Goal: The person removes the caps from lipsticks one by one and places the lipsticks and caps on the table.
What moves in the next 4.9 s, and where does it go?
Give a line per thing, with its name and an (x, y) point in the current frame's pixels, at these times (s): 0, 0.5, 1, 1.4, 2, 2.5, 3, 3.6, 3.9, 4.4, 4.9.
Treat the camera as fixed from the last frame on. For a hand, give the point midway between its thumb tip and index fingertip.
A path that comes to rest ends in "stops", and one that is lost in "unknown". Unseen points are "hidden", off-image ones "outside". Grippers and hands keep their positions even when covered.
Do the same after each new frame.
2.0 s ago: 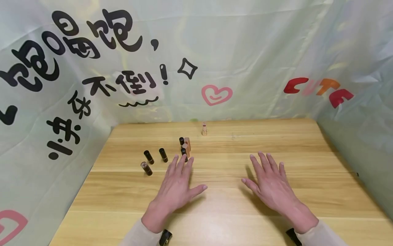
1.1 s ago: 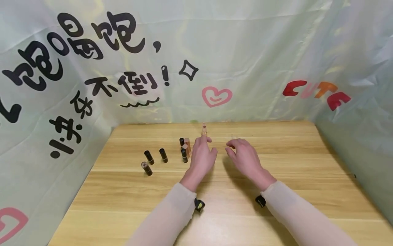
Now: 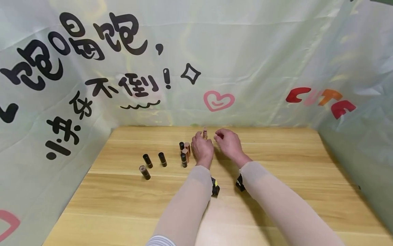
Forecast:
gold lipstick with red tip: (205, 135) (207, 135) (213, 141) (220, 150) (228, 159) stops
clear lipstick cap: (205, 131) (207, 131) (214, 138) (221, 146) (231, 154) stops
left hand: (208, 135) (211, 135) (219, 141) (226, 149) (234, 161) (240, 163) (239, 165) stops
right hand: (219, 135) (219, 135) (222, 138) (225, 146) (233, 156) (235, 158) (233, 159) stops

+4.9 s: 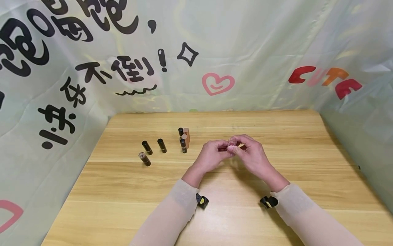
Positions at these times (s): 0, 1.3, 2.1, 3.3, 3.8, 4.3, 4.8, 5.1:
gold lipstick with red tip: (230, 147) (228, 138) (237, 134) (242, 133) stops
clear lipstick cap: (233, 143) (247, 133) (256, 133) (251, 133) stops
left hand: (238, 151) (235, 139) (244, 136) (247, 136) (245, 135) (238, 135) (232, 137) (220, 139)
right hand: (232, 145) (248, 132) (258, 134) stops

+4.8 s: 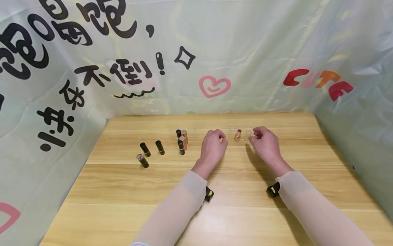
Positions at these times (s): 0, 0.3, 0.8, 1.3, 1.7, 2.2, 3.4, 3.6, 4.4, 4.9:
rose-gold square lipstick: hidden hidden hidden hidden hidden hidden (217, 147) (220, 148) (225, 150) (227, 152)
rose-gold square lipstick cap: (182, 139) (182, 139) (182, 139) (182, 139) (182, 139) (184, 136) (219, 143) (221, 143) (229, 146) (231, 146)
left hand: (229, 139) (218, 140) (189, 137) (184, 139) (185, 140) (187, 139) (224, 146) (225, 148) (233, 154) (235, 155)
right hand: (256, 134) (253, 133) (226, 142) (213, 146) (210, 146) (208, 145) (221, 146) (224, 147) (229, 147) (231, 149)

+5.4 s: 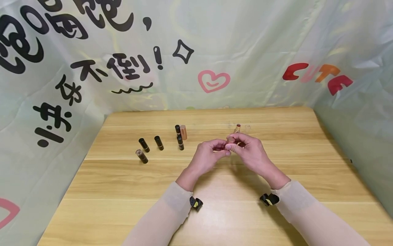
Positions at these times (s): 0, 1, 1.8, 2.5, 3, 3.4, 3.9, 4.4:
rose-gold square lipstick: (227, 147) (227, 146) (229, 140) (235, 138) (239, 138) stops
rose-gold square lipstick cap: (231, 141) (235, 133) (246, 134) (252, 136) (252, 137) (252, 138) stops
left hand: (234, 150) (232, 149) (235, 142) (241, 141) stops
right hand: (230, 143) (236, 136) (247, 135) (256, 138) (254, 139) stops

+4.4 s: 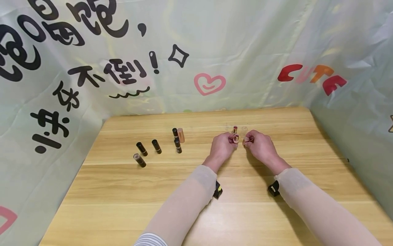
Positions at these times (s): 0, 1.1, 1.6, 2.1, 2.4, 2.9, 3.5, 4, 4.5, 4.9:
rose-gold square lipstick: (182, 140) (182, 140) (182, 140) (182, 140) (182, 140) (182, 140) (182, 140) (188, 138) (193, 135) (199, 132)
rose-gold square lipstick cap: (181, 133) (181, 133) (181, 133) (181, 133) (181, 133) (181, 133) (181, 133) (182, 136) (191, 128) (200, 127)
left hand: (240, 143) (236, 143) (227, 141) (202, 132) (190, 128) (185, 128) (185, 134) (186, 139) (194, 131) (205, 132)
right hand: (249, 142) (253, 140) (250, 136) (231, 137) (217, 136) (206, 140) (205, 142) (205, 142) (208, 135) (211, 133)

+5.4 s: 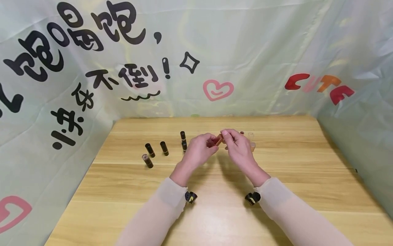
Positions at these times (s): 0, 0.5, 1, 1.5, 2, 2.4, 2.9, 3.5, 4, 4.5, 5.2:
rose-gold square lipstick: (217, 143) (220, 151) (221, 153) (222, 153) (223, 154) (222, 154) (222, 154) (223, 153) (223, 152) (229, 151) (242, 151)
rose-gold square lipstick cap: (220, 137) (223, 144) (225, 146) (226, 147) (226, 147) (226, 147) (226, 147) (233, 140) (235, 143) (243, 144) (259, 149)
left hand: (221, 144) (225, 153) (227, 157) (230, 158) (231, 157) (230, 157) (231, 157) (230, 157) (229, 156) (235, 155) (247, 155)
right hand: (225, 133) (224, 142) (225, 146) (226, 148) (226, 149) (226, 150) (226, 149) (233, 142) (237, 144) (245, 144) (262, 151)

